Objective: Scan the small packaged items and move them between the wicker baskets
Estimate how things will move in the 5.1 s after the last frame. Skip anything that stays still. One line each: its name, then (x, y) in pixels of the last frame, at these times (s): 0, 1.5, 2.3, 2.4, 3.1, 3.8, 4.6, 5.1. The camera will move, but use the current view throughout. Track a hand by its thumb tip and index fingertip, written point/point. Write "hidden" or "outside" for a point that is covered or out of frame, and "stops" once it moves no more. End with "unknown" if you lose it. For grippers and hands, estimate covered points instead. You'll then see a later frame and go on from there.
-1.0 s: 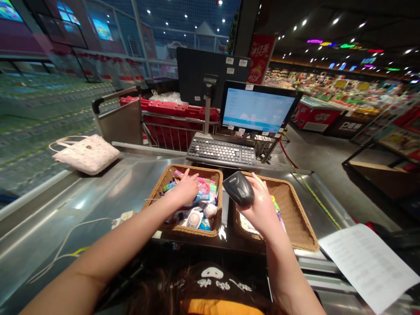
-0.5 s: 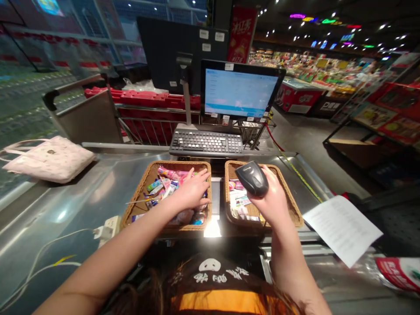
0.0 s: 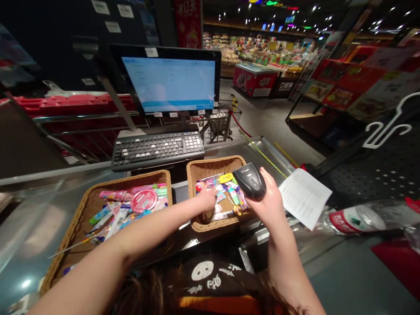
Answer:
black barcode scanner: (249, 181) (245, 176) (186, 181) (177, 186) (172, 196) (161, 204) (143, 219) (216, 188)
pink and yellow ring-shaped candy pack: hidden hidden (127, 157) (117, 153) (118, 156) (111, 186) (112, 232) (107, 228)
right hand: (243, 192)/(251, 174) (241, 187)/(245, 170) (188, 195)/(182, 173) (181, 200)/(172, 177) (179, 210)/(165, 189) (166, 219)/(156, 199) (148, 235)/(139, 214) (215, 202)/(215, 182)

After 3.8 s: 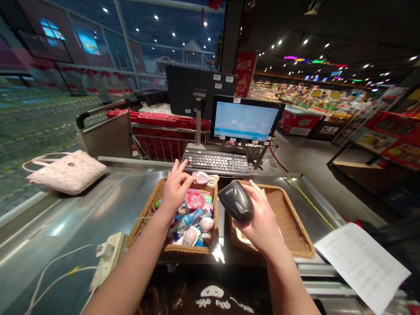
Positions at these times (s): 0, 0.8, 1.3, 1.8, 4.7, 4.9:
black barcode scanner: (236, 201) (214, 210) (270, 206) (288, 207) (289, 204) (291, 204)
pink and yellow ring-shaped candy pack: (205, 179) (178, 215) (181, 209) hidden hidden hidden
left hand: (193, 177)/(192, 185) (167, 214)/(167, 222) (227, 210)/(228, 205) (240, 219)/(245, 220) (238, 213)/(246, 214) (237, 215)/(248, 213)
right hand: (238, 215)/(234, 197) (216, 224)/(213, 205) (268, 218)/(271, 201) (286, 216)/(289, 201) (286, 214)/(290, 198) (288, 215)/(292, 198)

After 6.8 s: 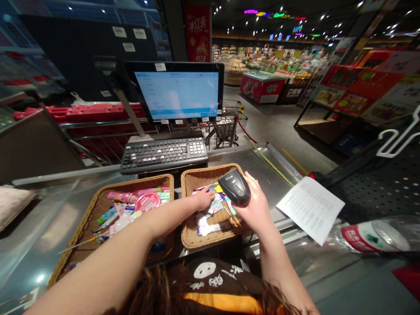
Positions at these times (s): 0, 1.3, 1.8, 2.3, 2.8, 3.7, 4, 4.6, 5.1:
black barcode scanner: (235, 188) (180, 184) (140, 209) (121, 223) (140, 212) (123, 224) (137, 221) (209, 184) (220, 179)
thin brown snack stick: hidden (146, 181) (94, 184) (79, 190) (99, 203) (84, 260) hidden hidden hidden
left hand: (203, 210)/(215, 202) (133, 187)/(136, 185) (73, 193)/(79, 190) (54, 201)/(64, 197) (85, 213)/(87, 213) (73, 262)/(79, 252) (103, 242)/(110, 231) (203, 209)/(209, 205) unknown
right hand: (232, 200)/(234, 181) (183, 199)/(178, 178) (150, 224)/(137, 201) (128, 239)/(110, 220) (144, 228)/(133, 208) (128, 240)/(117, 220) (139, 238)/(134, 217) (206, 196)/(206, 180) (218, 192)/(218, 173)

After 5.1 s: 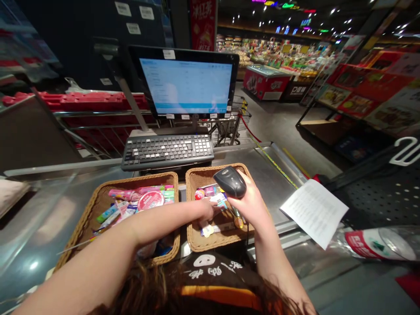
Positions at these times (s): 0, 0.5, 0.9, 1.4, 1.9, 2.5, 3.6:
black barcode scanner: (230, 182) (234, 179) (230, 176) (175, 188) (165, 205) (147, 216) (98, 263)
pink and yellow ring-shaped candy pack: hidden (209, 207) (174, 177) hidden hidden hidden outside
right hand: (229, 196)/(228, 176) (231, 190)/(231, 173) (225, 189)/(229, 166) (181, 205)/(170, 179) (169, 222)/(156, 197) (153, 232)/(139, 211) (105, 279)/(94, 258)

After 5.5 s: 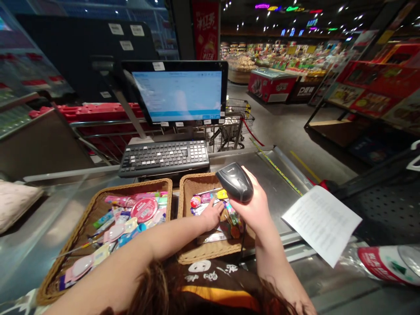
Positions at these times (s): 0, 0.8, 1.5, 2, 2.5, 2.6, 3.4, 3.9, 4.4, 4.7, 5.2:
black barcode scanner: (235, 182) (221, 179) (192, 195) (164, 213) (145, 225) (145, 225) (130, 236) (175, 216) (252, 198) (261, 194) (257, 191)
flat light-blue candy package: hidden (207, 193) (171, 153) (158, 164) (145, 176) (142, 181) (132, 231) (120, 233) stops
left hand: (219, 221)/(224, 218) (196, 198)/(197, 190) (144, 166)/(141, 151) (126, 179)/(122, 163) (110, 197)/(104, 181) (109, 203)/(103, 187) (101, 255)/(101, 242) (151, 232)/(153, 217) (225, 213)/(237, 206) (228, 219)/(241, 213) (220, 222)/(225, 221)
right hand: (230, 195)/(234, 172) (218, 194)/(221, 171) (193, 209)/(186, 181) (164, 229)/(159, 206) (146, 239)/(139, 215) (146, 241)/(138, 217) (133, 254)/(126, 236) (175, 232)/(173, 210) (245, 210)/(254, 189) (255, 206)/(262, 188) (252, 203)/(256, 185)

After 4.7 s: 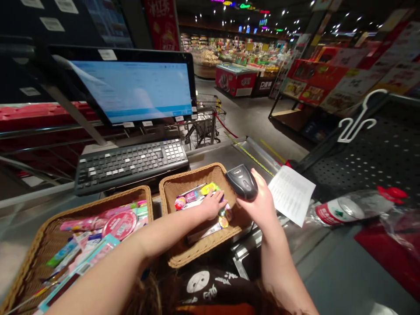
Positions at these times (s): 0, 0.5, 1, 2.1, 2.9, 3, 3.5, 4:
black barcode scanner: (241, 182) (237, 180) (234, 180) (171, 214) (146, 236) (147, 236) (146, 236) (135, 240)
small pale pink box: hidden (214, 224) (216, 220) (115, 197) (90, 205) (92, 205) (90, 214) (102, 220)
left hand: (215, 213)/(227, 204) (208, 217)/(212, 215) (212, 215)/(213, 214) (99, 208)/(100, 202) (68, 220)/(72, 209) (69, 220)/(73, 209) (73, 227)/(74, 219) (89, 232)/(91, 226)
right hand: (237, 194)/(242, 176) (234, 192)/(236, 174) (231, 193)/(233, 175) (176, 226)/(165, 205) (156, 252)/(136, 232) (157, 251)/(138, 231) (155, 252)/(139, 232) (145, 255)/(128, 236)

